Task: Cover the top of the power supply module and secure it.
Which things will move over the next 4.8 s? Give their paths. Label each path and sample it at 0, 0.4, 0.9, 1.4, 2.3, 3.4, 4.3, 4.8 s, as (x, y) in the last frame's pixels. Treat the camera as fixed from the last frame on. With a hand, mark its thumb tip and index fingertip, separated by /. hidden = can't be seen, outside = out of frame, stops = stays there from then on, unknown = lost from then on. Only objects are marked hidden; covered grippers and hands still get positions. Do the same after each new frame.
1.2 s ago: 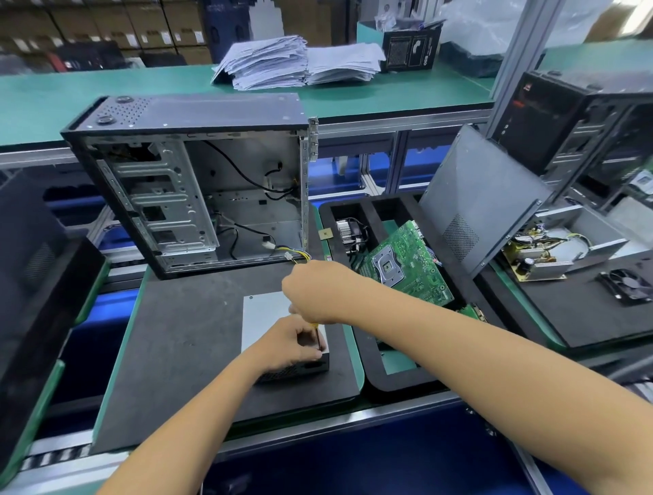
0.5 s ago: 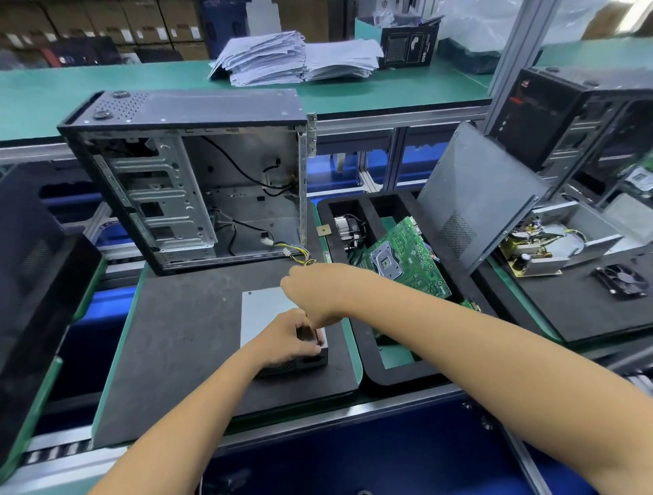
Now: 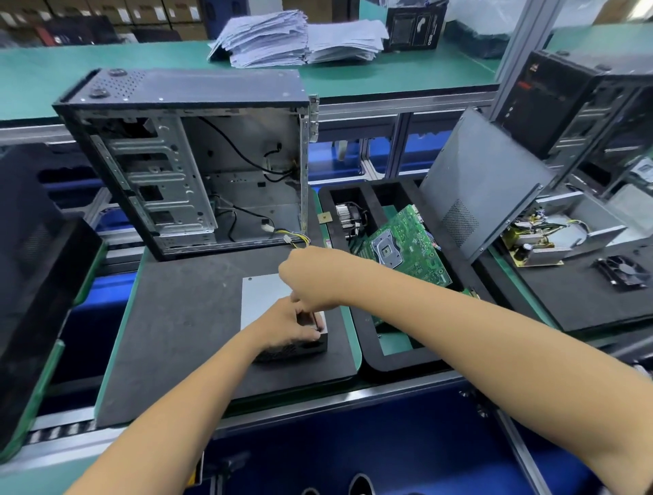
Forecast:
yellow-handled screwdriver: (312, 314) (314, 313) (315, 313) (315, 314) (315, 312) (314, 313) (342, 287) (325, 264)
grey metal power supply unit: (283, 312) (283, 312) (283, 312) (283, 312) (283, 312) (283, 312) (284, 312) (274, 288)
left hand: (315, 333)/(320, 328) (316, 334)/(322, 329) (317, 333)/(320, 326) (316, 333)/(321, 328) (316, 333)/(321, 329) (309, 329)/(318, 327) (268, 284)/(235, 275) (247, 258)/(237, 258)
right hand: (298, 286)/(304, 282) (299, 283)/(301, 279) (303, 280)/(308, 279) (303, 284)/(304, 279) (307, 288)/(311, 284) (307, 291)/(314, 284) (311, 278)/(310, 278) (302, 250)/(298, 252)

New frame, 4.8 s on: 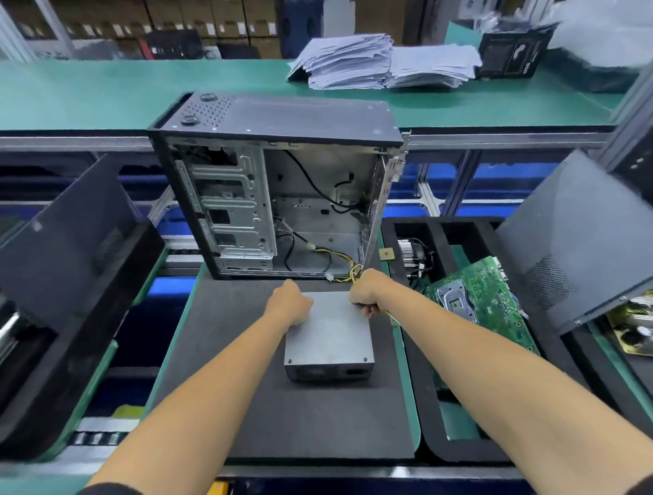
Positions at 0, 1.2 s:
yellow-handled screwdriver: (390, 317) (373, 329)
left hand: (306, 297)/(294, 293) (347, 296)/(342, 293)

